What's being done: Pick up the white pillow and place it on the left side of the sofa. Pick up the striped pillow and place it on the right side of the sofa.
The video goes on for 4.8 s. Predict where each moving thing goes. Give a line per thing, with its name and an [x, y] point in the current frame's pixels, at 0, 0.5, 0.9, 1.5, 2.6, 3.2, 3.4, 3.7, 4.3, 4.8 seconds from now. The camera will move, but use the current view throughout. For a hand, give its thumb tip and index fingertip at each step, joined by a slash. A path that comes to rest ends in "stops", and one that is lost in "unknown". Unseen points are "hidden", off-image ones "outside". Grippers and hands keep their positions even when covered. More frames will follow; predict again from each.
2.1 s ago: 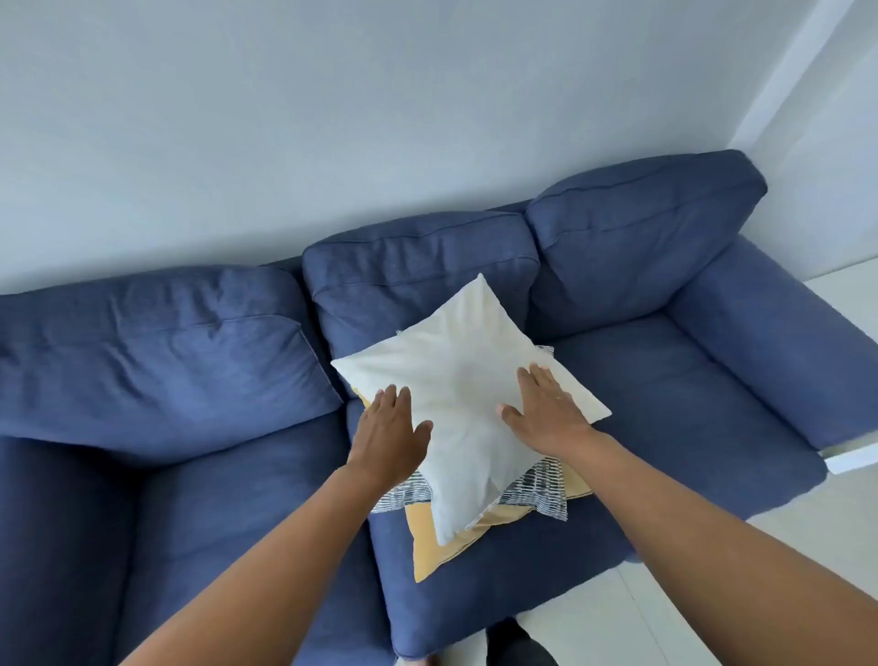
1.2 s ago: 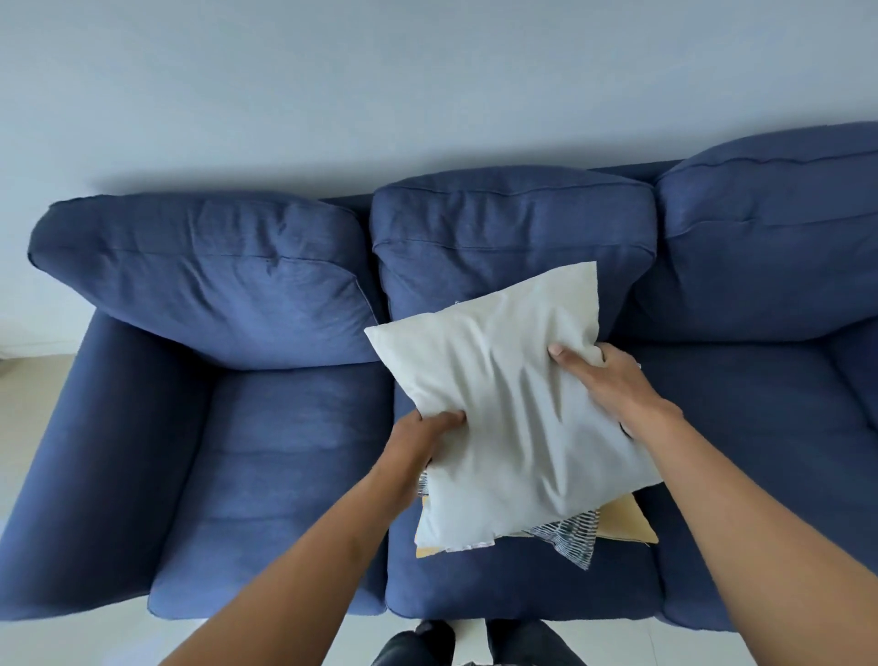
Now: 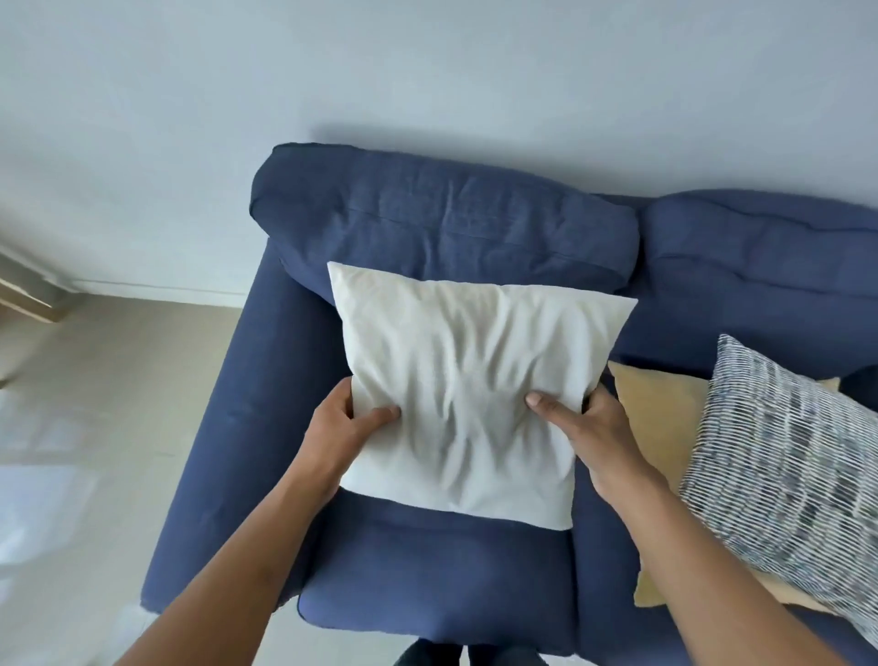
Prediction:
white pillow: [469, 395] [450, 348] [448, 355] [434, 355] stops
black and white striped pillow: [796, 481] [796, 481] [796, 481] [796, 481] [796, 481] [732, 475] [729, 476] [754, 490] outside outside
left hand: [398, 412]/[385, 390] [403, 368]/[389, 352] [405, 373]/[389, 361] [488, 415]/[460, 378] [776, 512]/[725, 450] [788, 456]/[749, 446] [807, 465]/[759, 454] [832, 498]/[791, 478] outside outside
right hand: [527, 397]/[540, 378] [483, 360]/[498, 352] [487, 363]/[499, 360] [570, 402]/[600, 373] outside outside outside outside outside outside

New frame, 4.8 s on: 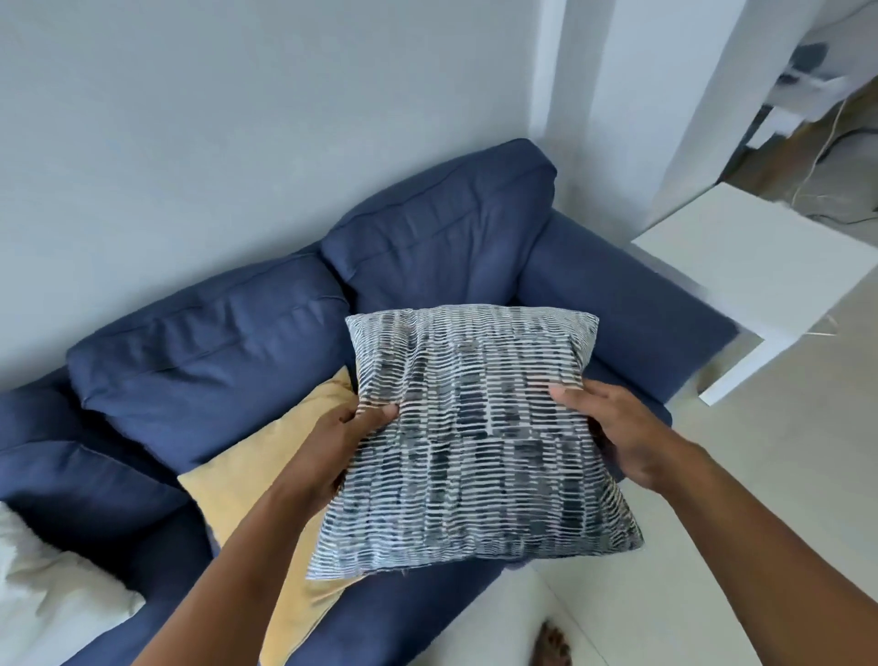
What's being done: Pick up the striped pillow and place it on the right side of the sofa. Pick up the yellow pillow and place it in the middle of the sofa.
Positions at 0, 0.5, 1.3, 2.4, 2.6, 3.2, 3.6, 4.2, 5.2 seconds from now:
black and white striped pillow: [473, 437] [497, 327] [490, 293] [473, 304] stops
yellow pillow: [268, 494] [268, 494] [268, 494] [268, 494] [268, 494] [268, 494] [268, 494] [268, 494] [319, 493]
left hand: [399, 408]/[410, 412] [446, 337]/[458, 322] [471, 297]/[468, 292] [474, 309]/[459, 313] [484, 318]/[463, 320] [455, 456]/[412, 458] [373, 596]/[319, 599] [261, 625]/[214, 626] [236, 489]/[230, 513]
right hand: [560, 385]/[543, 390] [585, 313]/[572, 302] [546, 256]/[552, 252] [514, 270]/[511, 267] [517, 279]/[511, 271] [484, 372]/[466, 339] [424, 494]/[404, 442] [347, 507]/[343, 462] [312, 427]/[345, 414]

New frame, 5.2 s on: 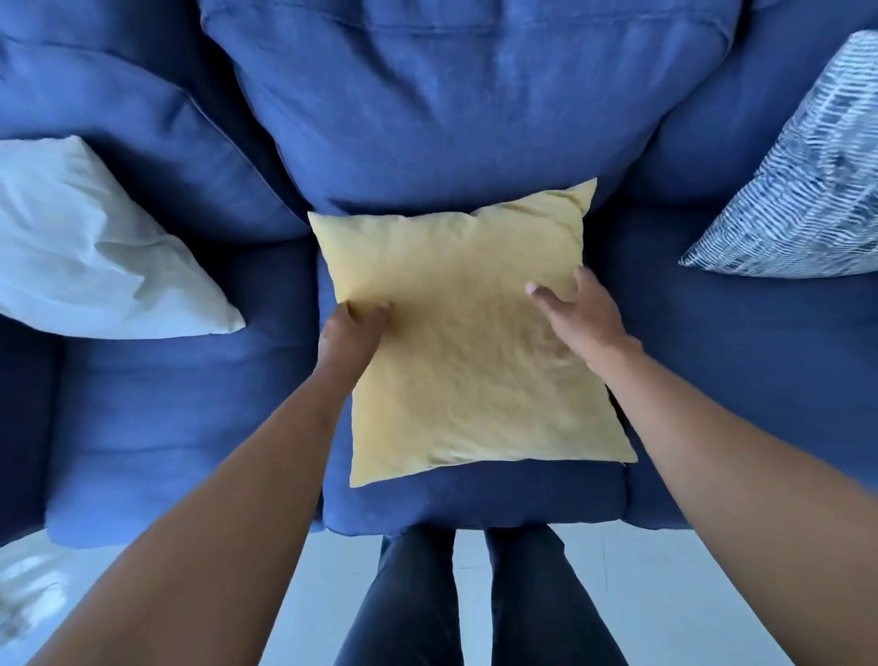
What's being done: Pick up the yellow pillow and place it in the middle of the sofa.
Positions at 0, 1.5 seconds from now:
yellow pillow: [466, 336] [462, 234]
left hand: [388, 299]/[364, 313] [400, 286]/[367, 258]
right hand: [530, 276]/[568, 270] [549, 256]/[569, 245]

